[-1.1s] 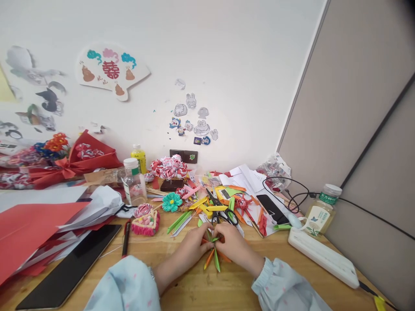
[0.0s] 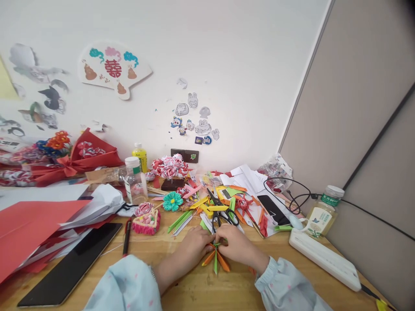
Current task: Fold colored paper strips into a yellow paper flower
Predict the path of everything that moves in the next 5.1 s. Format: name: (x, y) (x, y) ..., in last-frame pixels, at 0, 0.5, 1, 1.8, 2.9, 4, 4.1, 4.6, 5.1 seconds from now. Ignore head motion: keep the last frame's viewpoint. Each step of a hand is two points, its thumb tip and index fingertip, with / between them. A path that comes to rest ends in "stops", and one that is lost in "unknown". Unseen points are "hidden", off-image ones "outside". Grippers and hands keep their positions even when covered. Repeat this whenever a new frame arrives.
orange, green and yellow folded paper flower: (216, 251) (217, 246) (217, 229) (211, 229) (213, 232) (213, 249) stops
left hand: (212, 246)/(214, 249) (214, 246)/(216, 244) (210, 232)/(208, 232) (212, 226)/(209, 229) (214, 232)/(210, 230) (218, 239)/(210, 241) (217, 240)/(210, 241) (214, 240)/(210, 240) (213, 239)/(210, 238)
right hand: (223, 245)/(217, 248) (219, 228)/(218, 231) (228, 211)/(232, 226) (218, 231)/(213, 227) (217, 230)/(216, 229) (211, 241)/(218, 236) (211, 241)/(217, 237) (213, 241)/(216, 239) (212, 243)/(213, 239)

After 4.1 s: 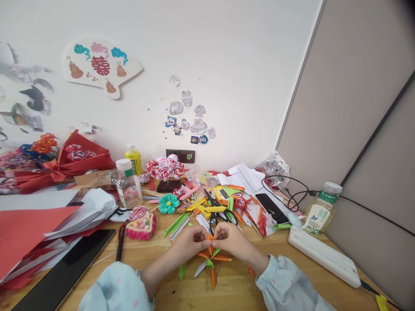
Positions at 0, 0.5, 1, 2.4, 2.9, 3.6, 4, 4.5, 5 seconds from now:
right hand: (209, 244)/(216, 239) (212, 244)/(215, 241) (211, 246)/(211, 242) (215, 245)/(209, 242) (214, 245)/(209, 244) (212, 248)/(209, 245) (212, 245)/(208, 243) (214, 246)/(206, 246) (214, 248)/(205, 252)

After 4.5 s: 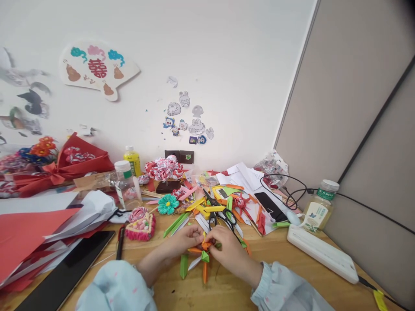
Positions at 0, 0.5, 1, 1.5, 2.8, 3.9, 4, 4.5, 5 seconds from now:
right hand: (213, 245)/(206, 245) (213, 247)/(204, 251) (211, 248)/(203, 252) (209, 244)/(203, 244) (212, 241)/(206, 236) (213, 247)/(205, 243) (213, 247)/(205, 245) (210, 247)/(200, 247) (210, 249)/(199, 248)

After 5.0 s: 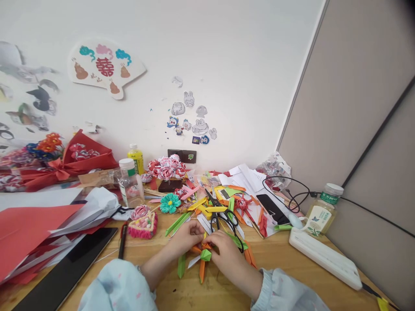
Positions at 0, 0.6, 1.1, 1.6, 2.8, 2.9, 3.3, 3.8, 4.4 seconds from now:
orange, green and yellow folded paper flower: (206, 251) (204, 254) (207, 246) (207, 247) (204, 248) (204, 248) (205, 246) (207, 233) (211, 234)
left hand: (207, 239)/(203, 234) (203, 240)/(208, 239) (208, 251)/(215, 236) (209, 238)/(213, 236) (204, 240)/(202, 235) (204, 239)/(202, 235) (207, 235)/(202, 233) (204, 218)/(202, 218) (210, 229)/(212, 227)
right hand: (211, 249)/(201, 247) (209, 251)/(200, 253) (212, 246)/(204, 241) (211, 246)/(202, 241) (208, 249)/(199, 247) (208, 250)/(198, 247) (211, 245)/(201, 242) (218, 227)/(215, 222) (213, 231)/(211, 224)

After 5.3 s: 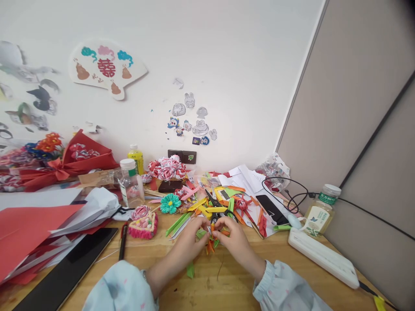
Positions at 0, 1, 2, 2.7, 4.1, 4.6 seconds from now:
orange, green and yellow folded paper flower: (211, 237) (212, 247) (211, 251) (212, 252) (209, 249) (209, 247)
left hand: (207, 233)/(210, 229) (212, 237)/(209, 240) (208, 244)/(210, 245) (208, 248)/(208, 251) (214, 232)/(208, 238) (212, 230)/(205, 235)
right hand: (215, 232)/(215, 229) (211, 238)/(215, 234) (213, 244)/(212, 240) (214, 247)/(211, 244) (213, 241)/(208, 244) (217, 243)/(204, 239)

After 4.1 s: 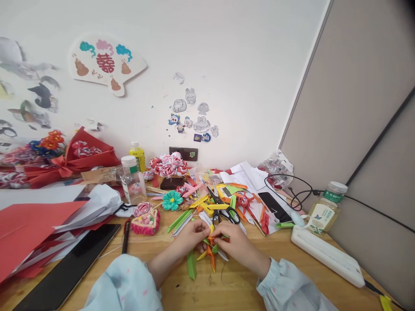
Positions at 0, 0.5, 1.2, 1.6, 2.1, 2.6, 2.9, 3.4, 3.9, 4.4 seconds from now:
left hand: (215, 229)/(209, 234) (214, 227)/(207, 232) (213, 226)/(205, 231) (213, 226)/(204, 231) (212, 226)/(204, 231) (213, 226)/(204, 232) (214, 234)/(212, 230) (211, 235)/(214, 224) (209, 221)/(210, 226) (212, 229)/(208, 231)
right hand: (215, 238)/(209, 241) (219, 240)/(206, 236) (219, 242)/(204, 238) (219, 242)/(204, 239) (219, 243)/(203, 242) (218, 244)/(203, 241) (219, 234)/(208, 233) (217, 231)/(210, 230) (212, 230)/(209, 239) (212, 231)/(207, 241)

